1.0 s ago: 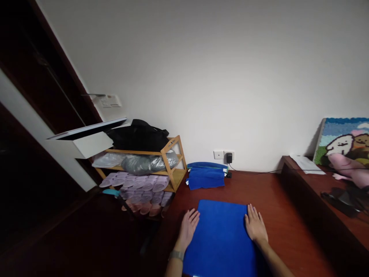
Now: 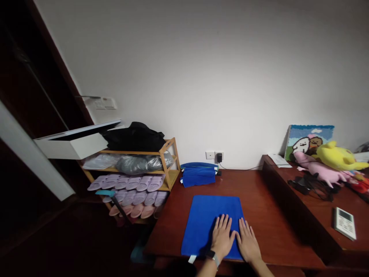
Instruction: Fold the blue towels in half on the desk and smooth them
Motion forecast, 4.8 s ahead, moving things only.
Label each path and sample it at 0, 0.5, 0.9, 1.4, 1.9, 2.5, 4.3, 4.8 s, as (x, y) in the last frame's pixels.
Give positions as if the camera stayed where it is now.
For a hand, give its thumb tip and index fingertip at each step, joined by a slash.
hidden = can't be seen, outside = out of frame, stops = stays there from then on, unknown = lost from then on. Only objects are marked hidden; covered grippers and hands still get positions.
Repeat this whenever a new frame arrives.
blue towel: (213, 224) (213, 224) (213, 224) (213, 224) (229, 238) (220, 233) (221, 217) (219, 221)
left hand: (232, 230)/(230, 217) (189, 231)/(184, 221) (188, 257)/(184, 251) (190, 256)/(188, 258) (205, 266)/(205, 261) (201, 239)/(203, 228) (195, 202)/(197, 202) unknown
right hand: (236, 233)/(239, 221) (237, 232)/(240, 220) (238, 261)/(232, 242) (258, 272)/(241, 255) outside/(200, 254) (227, 250)/(223, 244) (223, 183)/(221, 184) (230, 215)/(232, 207)

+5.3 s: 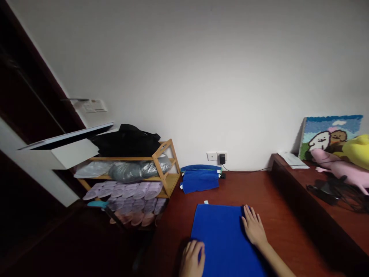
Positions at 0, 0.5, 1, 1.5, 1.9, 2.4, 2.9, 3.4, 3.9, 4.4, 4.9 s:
blue towel: (224, 240) (224, 240) (224, 240) (224, 240) (224, 240) (224, 240) (224, 240) (224, 244) (224, 244) (230, 247) (226, 232)
left hand: (201, 250)/(206, 252) (239, 217)/(238, 207) (201, 214)/(201, 205) (233, 215)/(233, 206) (202, 207)/(210, 202) (214, 233)/(215, 225) (205, 262)/(203, 241) outside (176, 271)/(183, 266) (189, 198)/(189, 194) (199, 201)/(202, 200)
right hand: (244, 219)/(246, 209) (244, 218)/(246, 208) (243, 217)/(246, 207) (244, 221)/(246, 211) (244, 221)/(247, 211) (247, 229)/(249, 217) (251, 248)/(254, 233) outside outside/(271, 267) (271, 207)/(268, 205) (249, 203)/(247, 204)

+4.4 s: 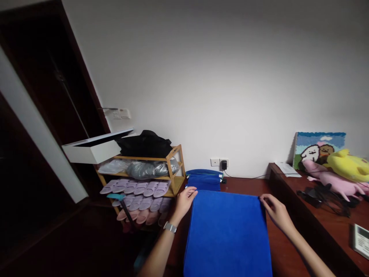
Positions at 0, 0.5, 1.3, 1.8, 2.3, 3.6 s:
left hand: (197, 191)/(197, 189) (202, 200)/(204, 199) (229, 208)/(227, 201) (208, 207)/(207, 198) (230, 219)/(227, 209) (197, 239)/(194, 228)
right hand: (262, 201)/(260, 200) (246, 204)/(245, 206) (243, 214)/(245, 207) (243, 213)/(245, 206) (246, 224)/(248, 215) (247, 244)/(250, 232)

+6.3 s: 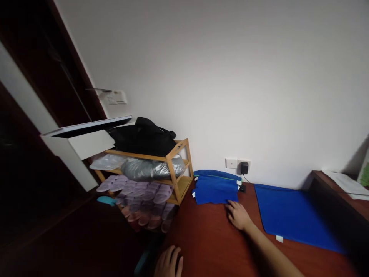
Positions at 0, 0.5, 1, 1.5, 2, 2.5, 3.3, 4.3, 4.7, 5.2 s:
blue towel: (216, 191) (208, 225) hidden hidden hidden hidden hidden outside outside outside
left hand: (179, 259)/(180, 249) (178, 260)/(180, 249) (186, 272)/(178, 246) unknown
right hand: (229, 213)/(225, 205) (212, 274)/(208, 270) outside unknown

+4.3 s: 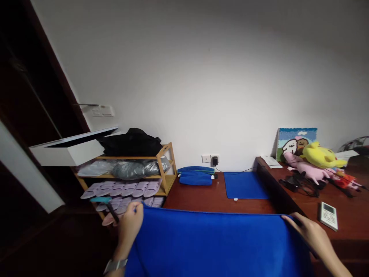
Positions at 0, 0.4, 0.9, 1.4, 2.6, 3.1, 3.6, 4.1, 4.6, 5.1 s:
blue towel: (216, 245) (217, 228) (220, 227) stops
right hand: (286, 219)/(288, 221) (256, 201)/(256, 202) (252, 208)/(252, 204) (253, 209)/(254, 203) (215, 208)/(216, 201) (261, 209)/(263, 203) (201, 207)/(202, 198) (246, 209)/(248, 204) (256, 205)/(257, 197) (200, 207)/(201, 199)

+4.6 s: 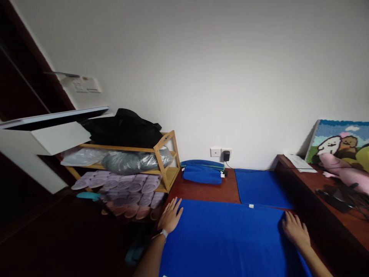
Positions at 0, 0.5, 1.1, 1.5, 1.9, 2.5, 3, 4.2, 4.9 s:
left hand: (181, 208)/(181, 199) (181, 208)/(180, 199) (181, 207)/(180, 198) (180, 207)/(180, 198) (182, 235)/(183, 220) (181, 235)/(183, 220) (181, 235)/(182, 221) (174, 241)/(177, 225) (171, 241)/(175, 225)
right hand: (279, 217)/(279, 205) (208, 213)/(209, 202) (284, 222)/(286, 213) (259, 223)/(259, 212) (196, 235)/(198, 219) (291, 248)/(286, 228) (223, 251)/(221, 230) unknown

